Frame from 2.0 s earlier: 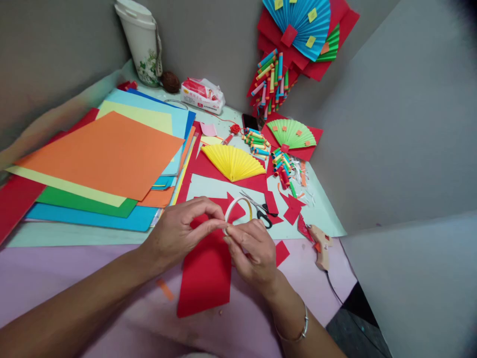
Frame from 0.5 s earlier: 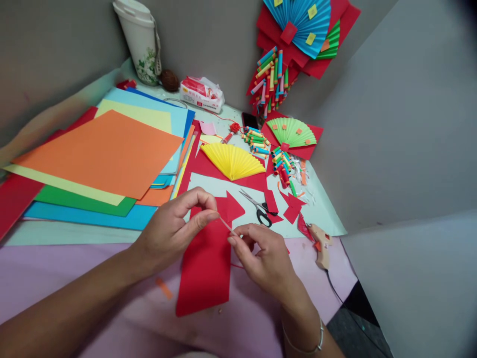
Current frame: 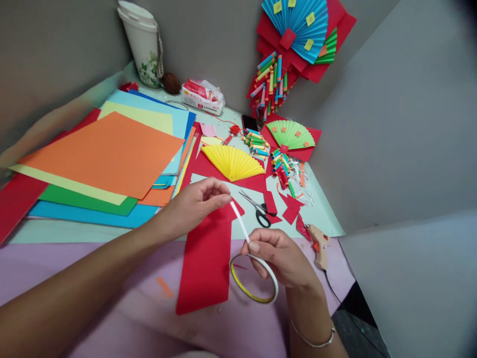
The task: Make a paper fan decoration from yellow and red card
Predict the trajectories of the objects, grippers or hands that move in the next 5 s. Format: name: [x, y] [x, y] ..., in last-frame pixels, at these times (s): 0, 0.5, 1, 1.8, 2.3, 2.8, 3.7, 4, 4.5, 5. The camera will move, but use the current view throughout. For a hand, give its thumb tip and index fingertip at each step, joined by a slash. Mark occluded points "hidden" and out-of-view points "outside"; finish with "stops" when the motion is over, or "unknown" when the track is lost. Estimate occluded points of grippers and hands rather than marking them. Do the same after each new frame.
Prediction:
roll of white double-sided tape: [253, 278] [255, 267] [266, 236] [252, 227] [244, 222] stops
left hand: [231, 196]/[227, 197] [222, 199]/[219, 205] [215, 196]/[212, 197] [217, 200]/[218, 201] [218, 201]/[219, 202] [222, 201]/[221, 203] stops
right hand: [249, 245]/[244, 257] [265, 255]/[258, 263] [279, 224]/[271, 232] [229, 231]/[224, 235] [231, 230]/[227, 236] stops

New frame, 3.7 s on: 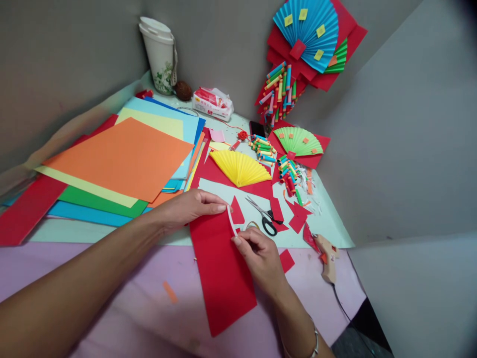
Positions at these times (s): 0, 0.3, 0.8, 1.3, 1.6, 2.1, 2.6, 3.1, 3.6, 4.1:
red rectangular card: [220, 264] [220, 264] [220, 264] [219, 263] [219, 262] [219, 260] [217, 259] [215, 262] [213, 259] [211, 261]
left hand: [229, 208]/[230, 210] [230, 208]/[231, 210] [231, 209]/[231, 210] [231, 208]/[230, 211] [231, 208]/[230, 210] [230, 205]/[229, 209] [225, 201]/[225, 207] [221, 200]/[223, 205] stops
right hand: [238, 239]/[234, 247] [237, 238]/[233, 247] [237, 238]/[234, 246] [237, 237]/[233, 245] [237, 236]/[232, 244] [239, 232]/[233, 242] [235, 224]/[236, 242] [242, 232]/[238, 222] [238, 240]/[234, 224] [231, 245]/[227, 224]

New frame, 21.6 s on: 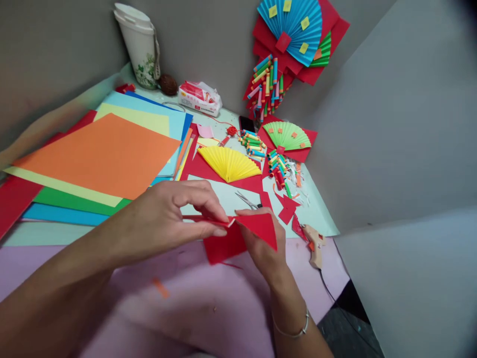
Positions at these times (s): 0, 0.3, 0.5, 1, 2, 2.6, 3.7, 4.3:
roll of white double-sided tape: hidden [281, 194] [267, 195] [233, 190] stops
red rectangular card: [224, 237] [231, 216] [222, 213] [200, 188] [199, 185] [198, 185] [198, 184] [174, 203]
red triangular card scrap: [261, 228] [279, 261] [255, 258] [231, 223] [230, 220] [229, 221] [232, 220] [236, 217]
left hand: [224, 230]/[218, 227] [186, 172]/[194, 191] [202, 192]/[218, 209] [203, 202]/[212, 196] [203, 195]/[212, 190] [204, 194]/[214, 191] [204, 193]/[212, 189] [188, 212]/[186, 199]
right hand: [243, 221]/[238, 214] [280, 218]/[269, 205] [259, 217]/[250, 212] [249, 205]/[243, 193] [228, 214]/[232, 218] [226, 216]/[230, 221] [230, 215]/[234, 219] [237, 216]/[236, 212]

